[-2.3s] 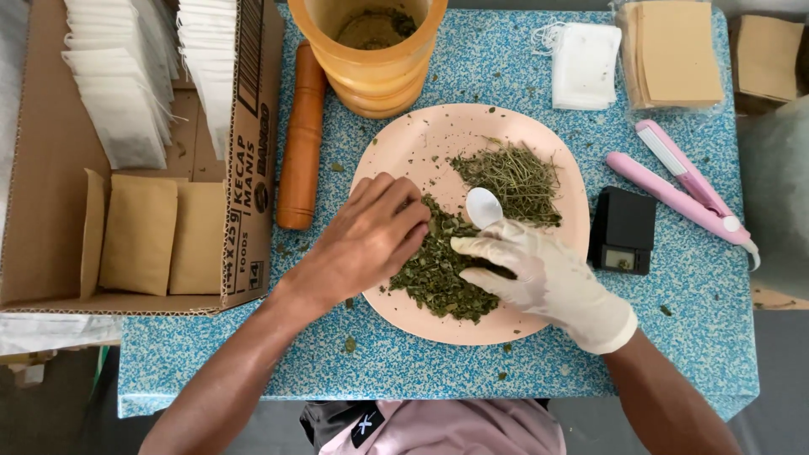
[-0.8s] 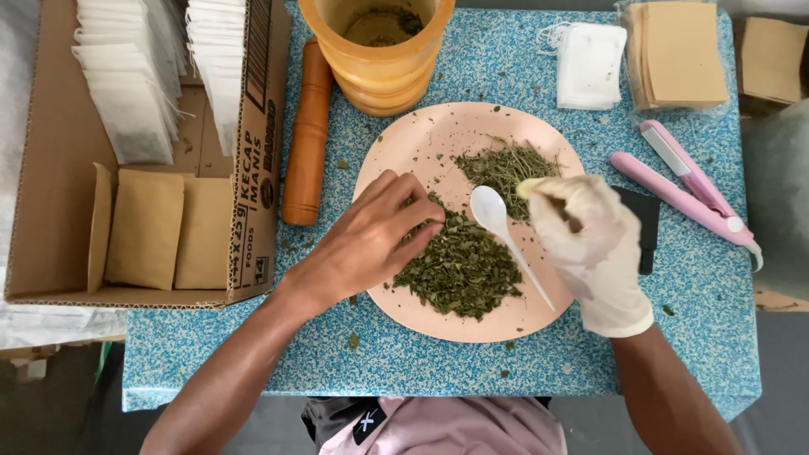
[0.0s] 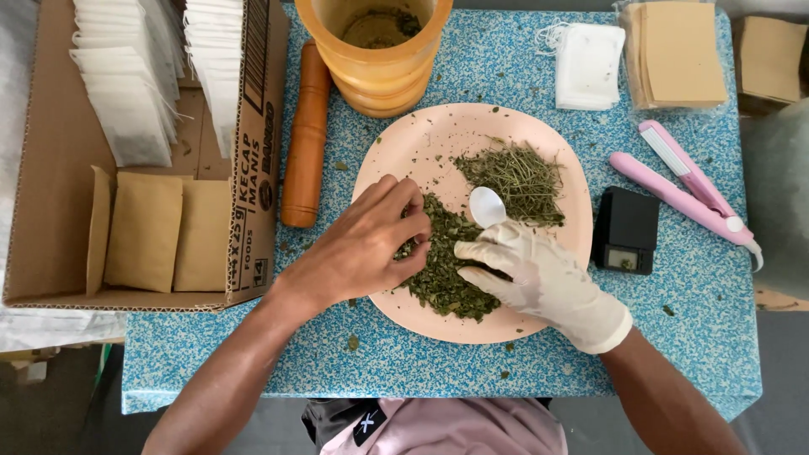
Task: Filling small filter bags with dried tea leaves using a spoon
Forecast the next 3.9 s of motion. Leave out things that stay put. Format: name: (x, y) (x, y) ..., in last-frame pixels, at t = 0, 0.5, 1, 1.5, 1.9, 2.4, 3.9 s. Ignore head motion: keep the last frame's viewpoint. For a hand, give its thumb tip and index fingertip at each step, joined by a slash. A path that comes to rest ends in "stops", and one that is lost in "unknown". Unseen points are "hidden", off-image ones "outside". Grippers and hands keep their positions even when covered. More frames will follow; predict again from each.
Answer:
left hand: (427, 241)/(423, 245) (411, 226)/(425, 230) (431, 253)/(440, 249) (441, 273)/(446, 259) (441, 272)/(447, 264) (424, 239)/(428, 235) (445, 269)/(453, 270)
right hand: (462, 262)/(462, 246) (475, 251)/(472, 240) (464, 265)/(461, 245) (480, 251)/(471, 234) (482, 281)/(474, 264) (473, 281)/(468, 271) (465, 274)/(467, 256)

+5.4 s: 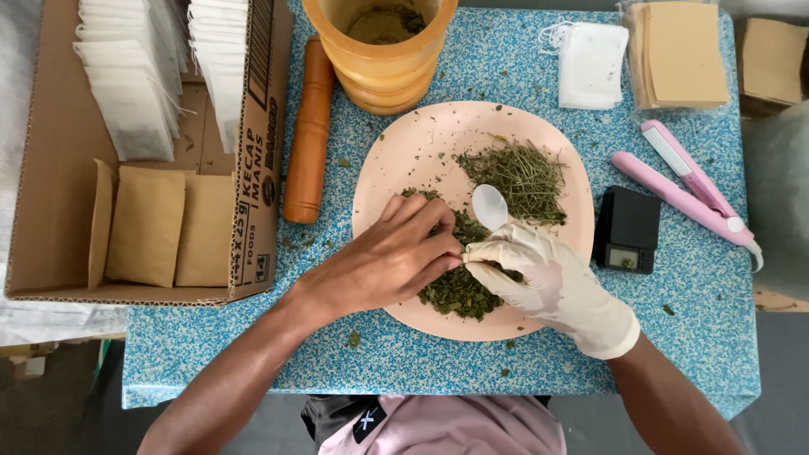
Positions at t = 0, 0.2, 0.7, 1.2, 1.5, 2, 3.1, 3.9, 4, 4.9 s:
left hand: (450, 262)/(449, 263) (448, 259)/(447, 257) (433, 219)/(430, 220) (436, 221)/(427, 218) (450, 265)/(448, 254) (440, 250)/(440, 248) (453, 234)/(463, 225) (418, 229)/(431, 228) (427, 230)/(440, 231) (451, 251)/(458, 250)
right hand: (470, 267)/(466, 251) (494, 270)/(487, 255) (547, 196)/(536, 188) (517, 206)/(505, 185) (505, 224)/(502, 199) (505, 309)/(494, 282) (502, 226)/(502, 220) (470, 244)/(468, 226) (478, 241)/(476, 222) (473, 246)/(473, 234)

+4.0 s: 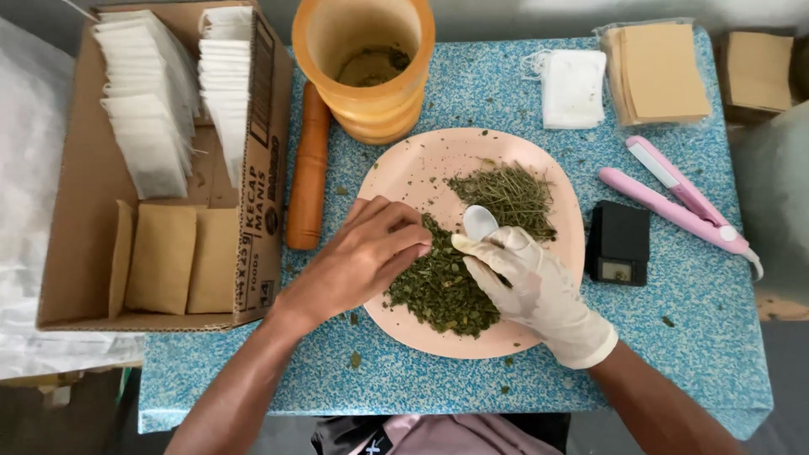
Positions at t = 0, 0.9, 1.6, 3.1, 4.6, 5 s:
left hand: (415, 252)/(428, 253) (439, 272)/(446, 270) (400, 231)/(416, 225) (434, 264)/(440, 259) (410, 241)/(408, 227) (426, 258)/(438, 253)
right hand: (466, 261)/(463, 243) (461, 265)/(460, 254) (504, 223)/(500, 214) (464, 257)/(458, 249) (451, 281)/(457, 271) (467, 261)/(462, 245)

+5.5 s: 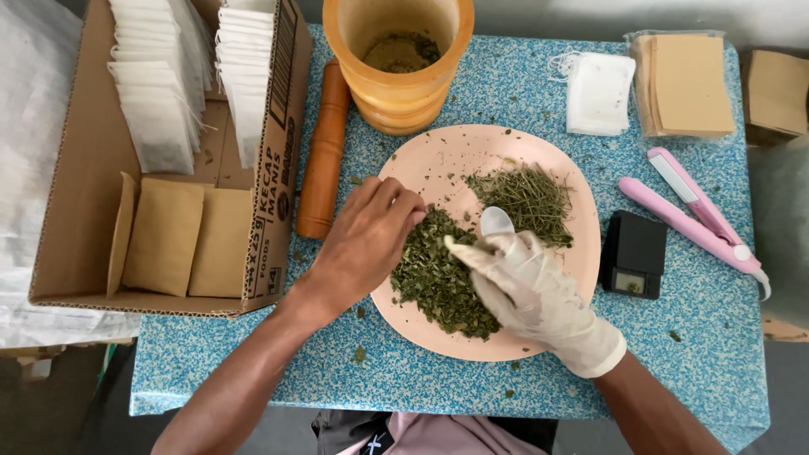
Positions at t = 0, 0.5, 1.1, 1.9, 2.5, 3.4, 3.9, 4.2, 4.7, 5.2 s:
left hand: (416, 217)/(421, 218) (426, 216)/(404, 225) (407, 222)/(408, 231) (406, 230)/(406, 241) (438, 247)/(464, 235) (448, 257)/(455, 248) (426, 242)/(436, 252) (438, 246)/(450, 248) (459, 263)/(487, 240) (435, 235)/(457, 224)
right hand: (473, 278)/(450, 252) (469, 278)/(459, 257) (435, 302)/(422, 254) (464, 274)/(461, 254) (471, 268)/(458, 244) (479, 267)/(484, 258) (472, 272)/(465, 254) (477, 261)/(473, 237) (482, 264)/(475, 248) (562, 199)/(578, 213)

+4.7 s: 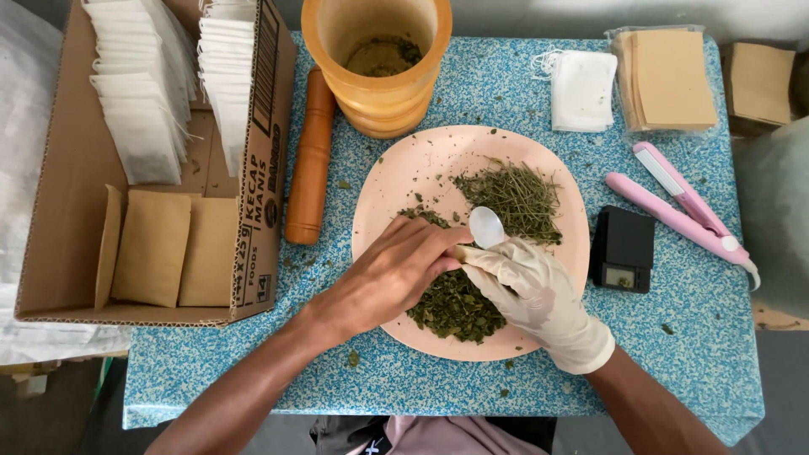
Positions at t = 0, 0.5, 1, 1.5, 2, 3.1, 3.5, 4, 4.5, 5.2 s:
left hand: (448, 264)/(474, 240) (424, 237)/(445, 225) (449, 281)/(459, 279) (426, 238)/(431, 237) (427, 248)/(439, 248) (449, 266)/(465, 265) (418, 232)/(428, 232) (419, 249)/(430, 243) (412, 226)/(418, 226) (414, 258)/(413, 262)
right hand: (472, 265)/(464, 249) (549, 197)/(565, 210) (497, 264)/(496, 235) (466, 302)/(459, 268) (471, 295)/(456, 269) (475, 268)/(468, 253) (532, 207)/(540, 177) (466, 292)/(451, 282) (467, 282)/(456, 261) (459, 290)/(435, 269)

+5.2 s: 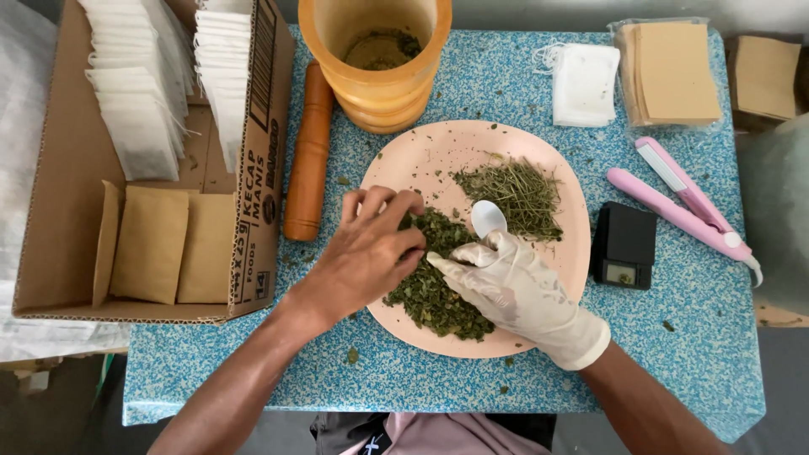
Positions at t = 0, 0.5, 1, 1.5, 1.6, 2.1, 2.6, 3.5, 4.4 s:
left hand: (414, 254)/(413, 258) (428, 247)/(429, 247) (422, 234)/(427, 236) (423, 233)/(437, 237) (426, 233)/(436, 236) (430, 256)/(438, 255) (443, 272)/(449, 271) (447, 264)/(449, 266) (449, 283)/(449, 278)
right hand: (459, 286)/(435, 265) (459, 256)/(457, 245) (475, 239)/(475, 232) (516, 215)/(520, 201) (501, 223)/(503, 210) (453, 287)/(450, 275) (460, 277)/(460, 253) (471, 264)/(465, 248) (490, 295)/(483, 278)

